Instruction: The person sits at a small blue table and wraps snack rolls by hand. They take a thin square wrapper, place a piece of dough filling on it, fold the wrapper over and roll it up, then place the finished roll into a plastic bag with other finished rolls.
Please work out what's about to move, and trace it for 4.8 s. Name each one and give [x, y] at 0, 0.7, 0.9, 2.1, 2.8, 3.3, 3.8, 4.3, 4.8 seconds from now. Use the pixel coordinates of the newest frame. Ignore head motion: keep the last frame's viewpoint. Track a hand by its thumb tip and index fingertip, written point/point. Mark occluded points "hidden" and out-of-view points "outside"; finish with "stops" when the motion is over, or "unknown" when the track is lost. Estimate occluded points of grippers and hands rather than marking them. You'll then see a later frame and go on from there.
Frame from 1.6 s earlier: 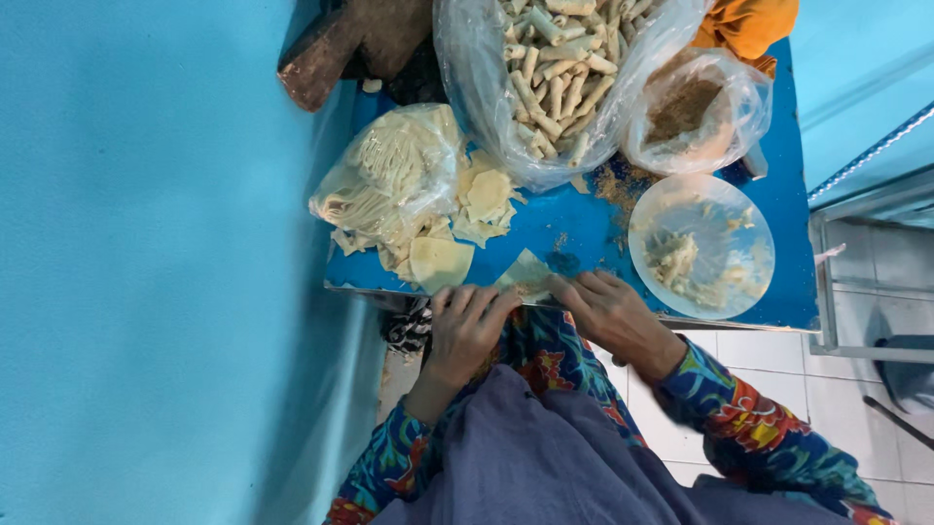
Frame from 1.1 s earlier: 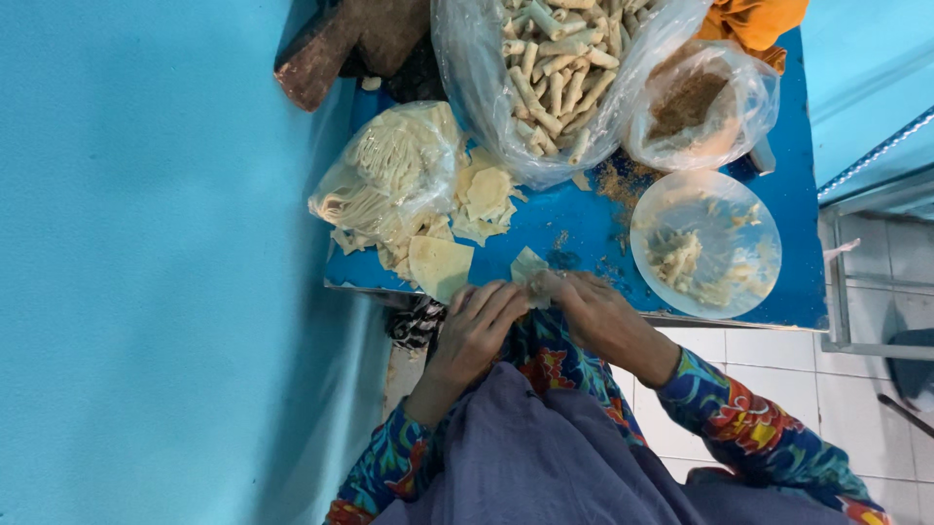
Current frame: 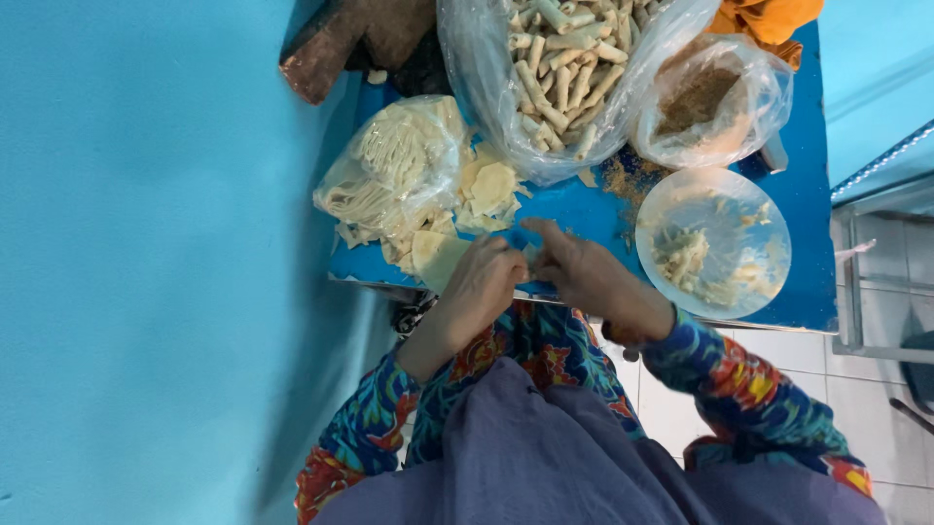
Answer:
thin square pastry wrapper: [438, 258] [438, 258] [438, 258] [532, 262] [563, 263] [557, 268] [553, 267] [561, 247] [621, 196]
left hand: [521, 270]/[520, 273] [511, 286]/[518, 271] [523, 292]/[515, 257] [526, 297]/[512, 275] [540, 288]/[532, 272] [532, 291]/[529, 279] [507, 277]/[520, 279] [523, 273]/[519, 259] [509, 275]/[521, 274]
right hand: [535, 275]/[521, 220] [548, 280]/[533, 239] [554, 292]/[536, 251] [568, 267]/[560, 213] [719, 331]/[715, 288] [612, 283]/[578, 251] [575, 263]/[557, 221] [575, 242]/[581, 200] [639, 185]/[674, 134]

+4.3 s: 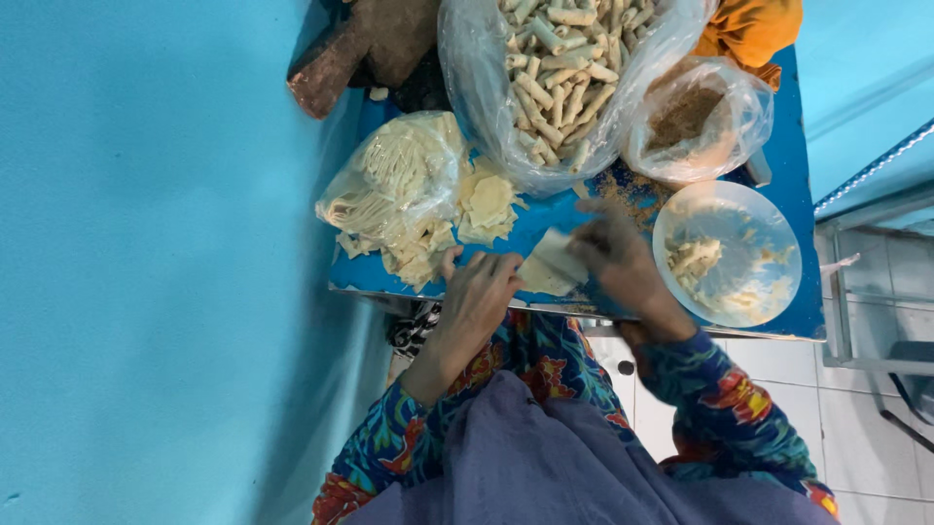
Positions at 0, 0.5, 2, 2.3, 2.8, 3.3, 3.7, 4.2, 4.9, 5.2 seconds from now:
thin square pastry wrapper: [540, 279] [544, 274] [544, 274] [544, 274] [544, 274] [544, 274] [544, 276] [550, 273] [544, 258] [544, 259]
thin square pastry wrapper: [559, 254] [615, 201] [482, 272] [468, 281] [451, 279] stops
left hand: [521, 280]/[517, 266] [507, 282]/[519, 281] [462, 289]/[475, 283] [441, 292]/[454, 286] [504, 301]/[516, 288] [516, 291]/[502, 282] [519, 283]/[510, 285] [539, 298]/[544, 272] [524, 271]/[530, 272] [532, 283]/[534, 273]
right hand: [572, 249]/[577, 208] [633, 192]/[666, 143] [696, 162]/[703, 126] [654, 132]/[660, 101] [660, 122]/[686, 70] [531, 275]/[542, 247] [575, 289]/[576, 259] [573, 280]/[572, 242] [549, 274]/[548, 236] [565, 277]/[549, 237]

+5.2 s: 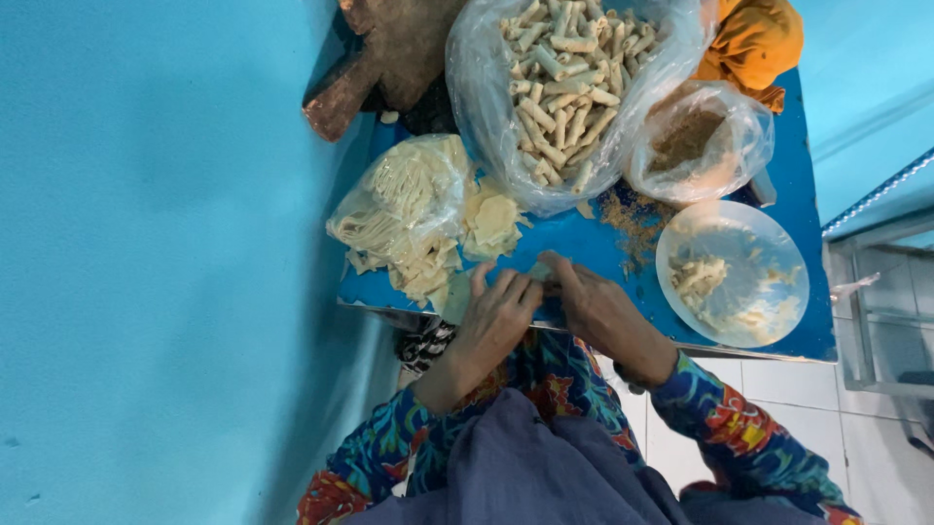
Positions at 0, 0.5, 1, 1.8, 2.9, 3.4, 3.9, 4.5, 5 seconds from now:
thin square pastry wrapper: [455, 298] [455, 298] [455, 298] [471, 302] [552, 299] stops
left hand: [530, 300]/[532, 291] [533, 276]/[519, 275] [523, 291]/[527, 282] [456, 328]/[462, 309] [544, 328]/[546, 309] [517, 307]/[507, 303] [514, 311]/[503, 308] [532, 323]/[526, 309] [529, 324]/[534, 311]
right hand: [562, 294]/[545, 256] [551, 280]/[542, 235] [568, 296]/[551, 254] [562, 242]/[545, 191] [654, 153]/[666, 129] [619, 204]/[630, 193] [570, 333]/[551, 303] [578, 308]/[582, 276] [564, 326]/[557, 299]

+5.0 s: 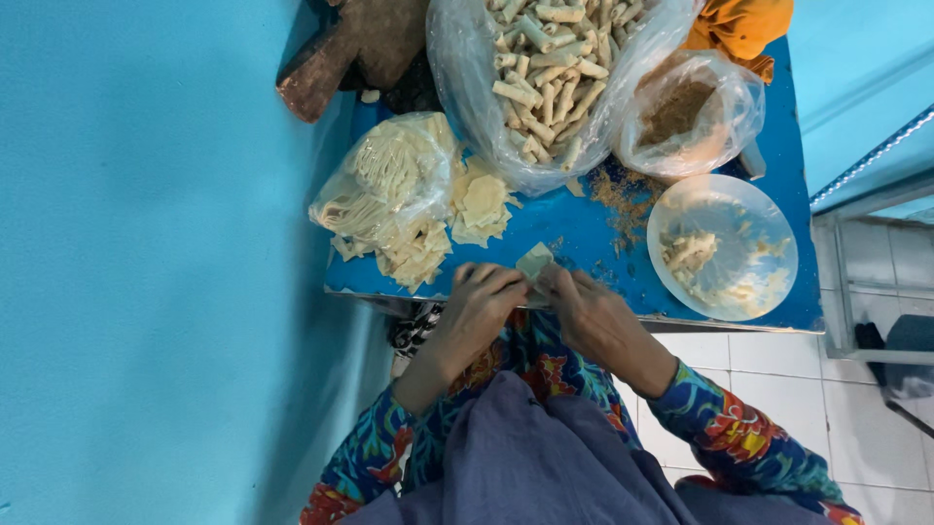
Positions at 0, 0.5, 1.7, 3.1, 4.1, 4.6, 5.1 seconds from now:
clear plastic bag of wrappers: [385, 178] [385, 178] [385, 178] [388, 176] [391, 175] [397, 178] [401, 154]
left hand: [520, 301]/[525, 288] [515, 276]/[524, 275] [518, 282]/[524, 275] [414, 251]/[382, 223] [392, 221]/[379, 206] [433, 234]/[390, 172] [383, 176]/[369, 171]
right hand: [555, 301]/[547, 274] [545, 277]/[543, 241] [556, 279]/[550, 248] [508, 207]/[490, 169] [466, 200]/[466, 171] [433, 130]/[446, 77] [463, 105]/[458, 29]

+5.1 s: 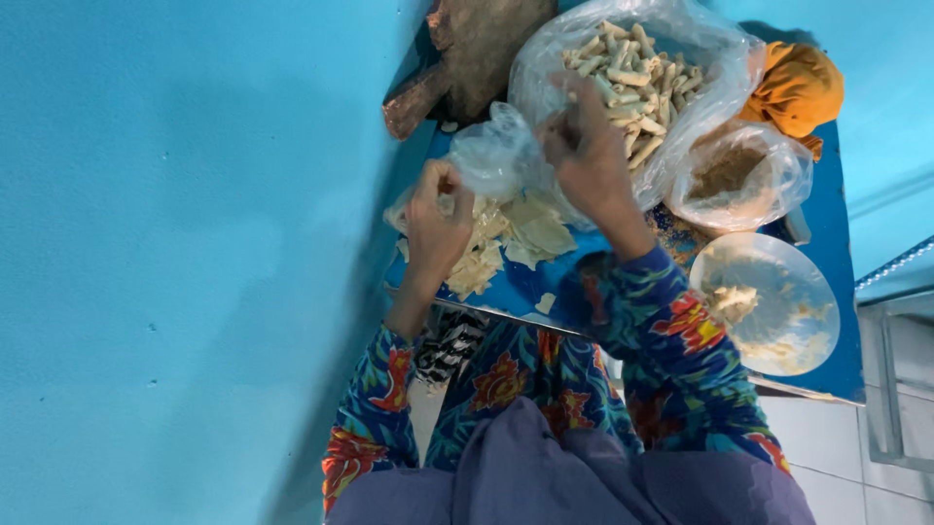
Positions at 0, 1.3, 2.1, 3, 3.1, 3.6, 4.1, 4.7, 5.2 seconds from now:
clear plastic bag of wrappers: [474, 175] [464, 196] [468, 182] [501, 175] [509, 179] [477, 202] [458, 193] [468, 190] [468, 190]
stack of pastry wrappers: hidden hidden hidden hidden hidden [634, 340] [643, 378] [614, 306] [593, 307]
left hand: [468, 183]/[458, 177] [448, 171]/[453, 165] [417, 159]/[421, 151] [427, 183]/[422, 156] [433, 171]/[423, 144] [546, 213]/[542, 207] [544, 166]/[535, 139] [551, 278]/[591, 272] [552, 294]/[578, 284]
right hand: [545, 134]/[553, 75] [503, 211]/[485, 180] [468, 194]/[453, 155] [515, 156]/[519, 132] [551, 154]/[556, 125] [660, 303]/[638, 282] [672, 353]/[658, 331] [650, 295]/[655, 271] [611, 345]/[612, 293]

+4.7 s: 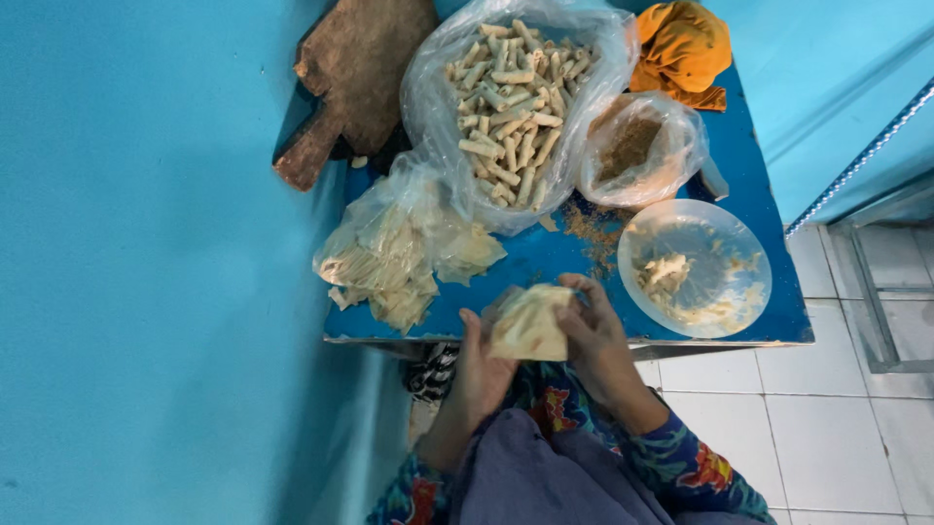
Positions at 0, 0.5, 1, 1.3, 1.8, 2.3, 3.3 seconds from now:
stack of pastry wrappers: [531, 324] [513, 328] [518, 299] [530, 270] [546, 225] [528, 272] [496, 310]
stack of pastry wrappers: hidden hidden [507, 342] [477, 322] [422, 291] [411, 291] [411, 291]
left hand: [465, 310]/[506, 293] [472, 324]/[503, 303] [508, 330]/[488, 298] [467, 318]/[461, 297] [411, 286]/[397, 269] [438, 309]/[426, 284] [479, 320]/[486, 295]
right hand: [559, 308]/[563, 278] [533, 365]/[523, 313] [533, 321]/[534, 277] [547, 277]/[553, 222] [558, 241]/[558, 210] [543, 259]/[533, 220] [515, 336]/[517, 288]

